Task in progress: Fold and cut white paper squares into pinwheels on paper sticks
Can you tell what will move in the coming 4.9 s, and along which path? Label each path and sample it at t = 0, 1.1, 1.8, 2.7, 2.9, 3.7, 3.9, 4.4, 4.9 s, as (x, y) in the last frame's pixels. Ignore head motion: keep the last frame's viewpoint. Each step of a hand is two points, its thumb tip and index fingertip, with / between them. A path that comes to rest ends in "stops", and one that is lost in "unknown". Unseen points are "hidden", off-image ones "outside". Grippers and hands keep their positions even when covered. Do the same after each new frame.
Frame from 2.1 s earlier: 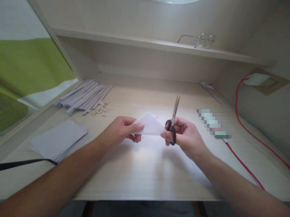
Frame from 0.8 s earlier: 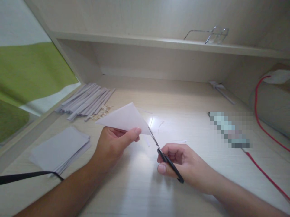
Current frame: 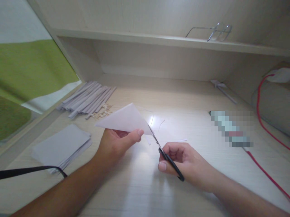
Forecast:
folded white paper triangle: (127, 120) (125, 122) (142, 135) (126, 115) (126, 115) (131, 117) stops
black-handled scissors: (163, 152) (163, 152) (178, 136) (166, 145) (164, 148) stops
left hand: (143, 130)/(138, 133) (150, 134)/(144, 136) (161, 147)/(156, 151) (138, 125)/(136, 136) (137, 125)/(136, 135) (143, 128)/(140, 139) stops
right hand: (155, 173)/(163, 168) (155, 170)/(163, 166) (161, 153)/(167, 146) (156, 157)/(159, 158) (156, 164)/(158, 164) (155, 167)/(161, 168) (155, 167)/(162, 168) (155, 167)/(163, 168) (154, 167)/(168, 169)

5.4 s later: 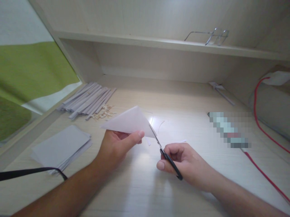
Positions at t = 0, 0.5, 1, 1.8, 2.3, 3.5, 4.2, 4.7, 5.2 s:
folded white paper triangle: (132, 122) (135, 127) (135, 127) (139, 132) (142, 134) (145, 137) (145, 136) (151, 145) (151, 155)
black-handled scissors: (163, 151) (163, 152) (162, 152) (163, 151) (164, 151) (166, 153) (166, 151) (177, 137) (173, 140)
left hand: (144, 132)/(139, 134) (147, 137)/(141, 141) (146, 136)/(141, 142) (149, 142)/(144, 151) (152, 146)/(145, 155) (154, 149)/(148, 156) (156, 148)/(149, 156) (157, 162)/(159, 155) (152, 136)/(150, 151)
right hand: (154, 168)/(167, 170) (154, 173)/(163, 169) (154, 170)/(168, 171) (154, 168)/(167, 170) (154, 166)/(166, 168) (155, 168)/(158, 165) (154, 164)/(164, 166) (161, 151)/(163, 147) (160, 159)/(164, 155)

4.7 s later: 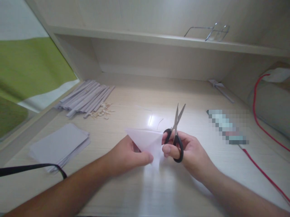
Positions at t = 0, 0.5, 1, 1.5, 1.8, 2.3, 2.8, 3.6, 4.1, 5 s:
folded white paper triangle: (149, 142) (149, 152) (154, 134) (139, 122) (139, 122) (138, 122) (142, 128) (143, 130) (148, 136) (150, 138)
black-handled scissors: (175, 134) (171, 137) (171, 136) (162, 149) (162, 149) (161, 148) (161, 147) (161, 146) (163, 147) (164, 146)
left hand: (155, 159)/(157, 152) (150, 133)/(148, 148) (153, 138)/(156, 146) (145, 128)/(144, 135) (146, 128)/(143, 135) (144, 127)/(141, 139) (149, 132)/(144, 144) (150, 133)/(147, 143) (153, 140)/(151, 149) (157, 146)/(155, 153)
right hand: (159, 148)/(161, 144) (158, 156)/(162, 153) (158, 152)/(163, 151) (153, 167)/(161, 167) (153, 166)/(162, 167) (152, 160)/(164, 166) (152, 162)/(160, 166) (152, 158)/(166, 166) (153, 158)/(159, 163) (153, 154)/(164, 163)

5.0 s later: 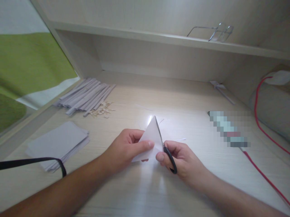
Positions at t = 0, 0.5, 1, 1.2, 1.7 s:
folded white paper triangle: (151, 139) (152, 142) (151, 143) (143, 126) (132, 102)
black-handled scissors: (164, 147) (165, 146) (165, 140) (172, 133) (164, 152)
left hand: (158, 147)/(156, 154) (158, 149)/(157, 157) (157, 147)/(155, 154) (150, 131)/(148, 136) (129, 103)/(130, 115)
right hand: (154, 155)/(165, 164) (154, 153)/(164, 161) (157, 146)/(164, 156) (163, 141)/(173, 148) (174, 160)/(179, 166)

